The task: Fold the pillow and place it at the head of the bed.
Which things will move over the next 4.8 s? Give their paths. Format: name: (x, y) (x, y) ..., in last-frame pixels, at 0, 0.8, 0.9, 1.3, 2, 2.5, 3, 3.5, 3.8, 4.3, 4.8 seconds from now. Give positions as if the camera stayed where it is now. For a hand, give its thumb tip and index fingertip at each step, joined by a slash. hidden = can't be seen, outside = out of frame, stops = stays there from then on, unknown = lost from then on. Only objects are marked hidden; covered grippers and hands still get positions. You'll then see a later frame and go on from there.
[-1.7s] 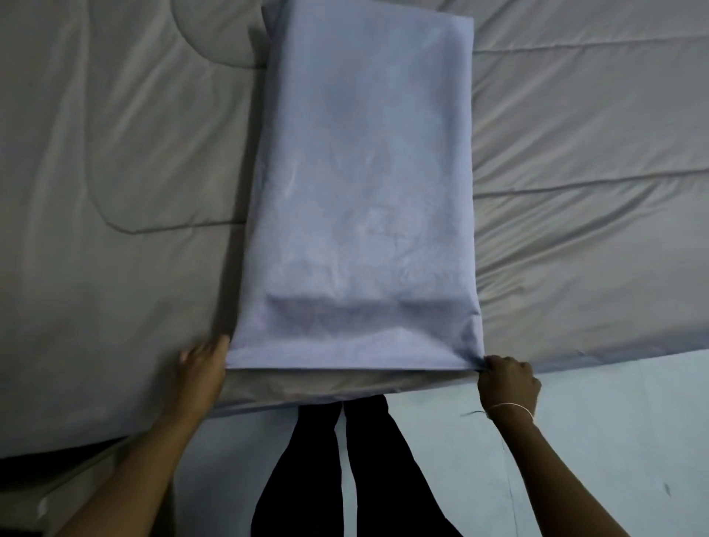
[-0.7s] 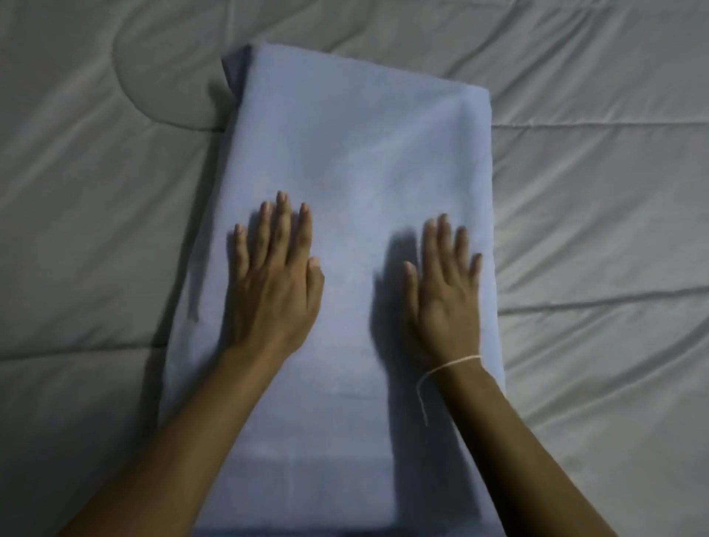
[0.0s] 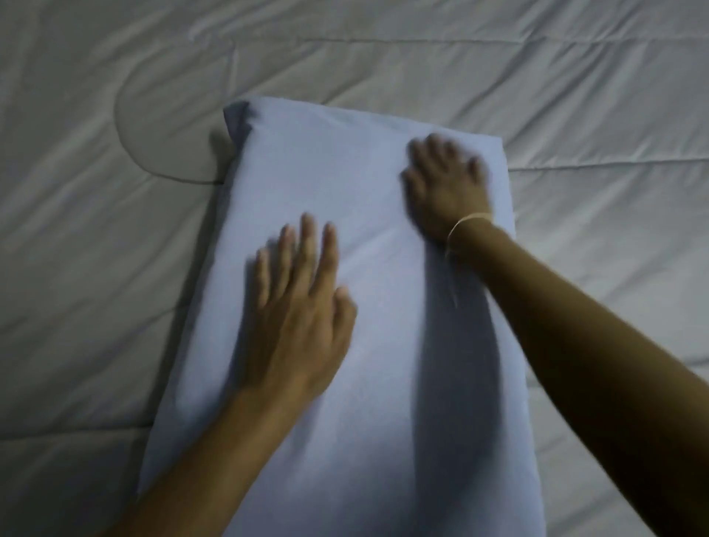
lavender pillow: (354, 316) (354, 316) (354, 316) (354, 316) (354, 316) (354, 316) (354, 316) (354, 316) (364, 354) (358, 362) (301, 406)
left hand: (338, 292)/(325, 234) (361, 358)/(352, 300) (365, 440)/(356, 368) outside outside/(202, 481) (290, 345)/(267, 289) (263, 407)/(262, 343) (274, 405)/(283, 348) (243, 374)/(188, 313) (251, 384)/(248, 366) (144, 409)/(142, 385)
right hand: (409, 172)/(417, 143) (396, 301)/(427, 258) (403, 371)/(438, 320) outside outside/(540, 493) (405, 365)/(433, 314) (424, 389)/(463, 336) (423, 387)/(471, 335) (425, 386)/(471, 334) (435, 382)/(498, 333) (376, 408)/(463, 342)

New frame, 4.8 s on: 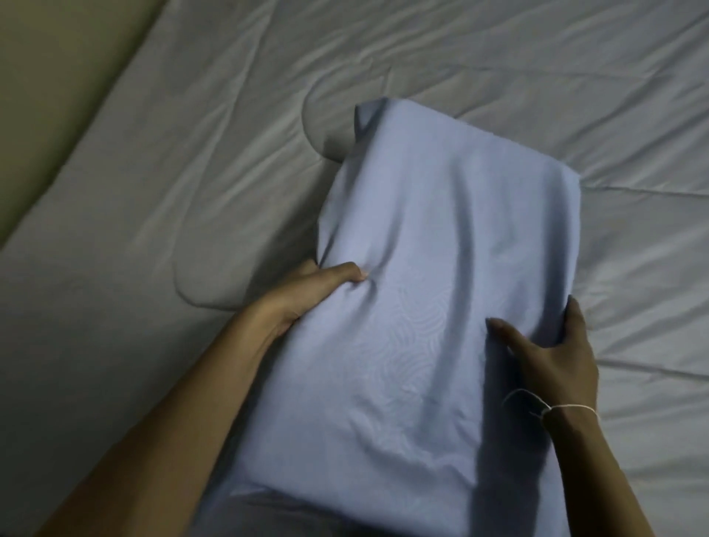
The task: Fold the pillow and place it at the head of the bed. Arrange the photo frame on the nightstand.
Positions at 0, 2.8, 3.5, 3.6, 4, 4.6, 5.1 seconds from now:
lavender pillow: (430, 316) outside outside stops
left hand: (369, 271)/(349, 269) outside outside outside outside unknown
right hand: (492, 317)/(561, 292) outside outside outside outside outside outside

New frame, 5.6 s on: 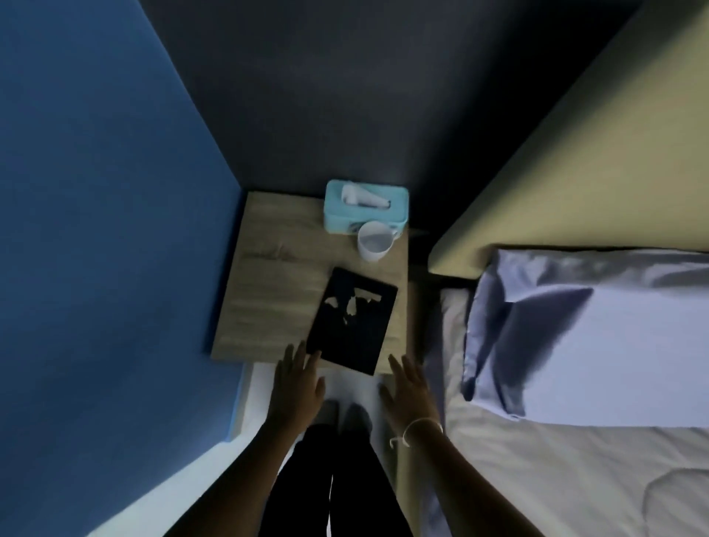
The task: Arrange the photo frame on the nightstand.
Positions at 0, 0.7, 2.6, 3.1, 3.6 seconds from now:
black-backed photo frame: (352, 320) (352, 317) (329, 300) (311, 266) (312, 266)
left hand: (325, 373)/(320, 344) (343, 365)/(334, 325) (300, 299)/(309, 293) (295, 234)/(300, 227) (284, 283)/(274, 265)
right hand: (378, 384)/(388, 352) (356, 330)/(352, 307) (346, 274)/(339, 271) (339, 283)/(341, 269) (332, 312)/(349, 284)

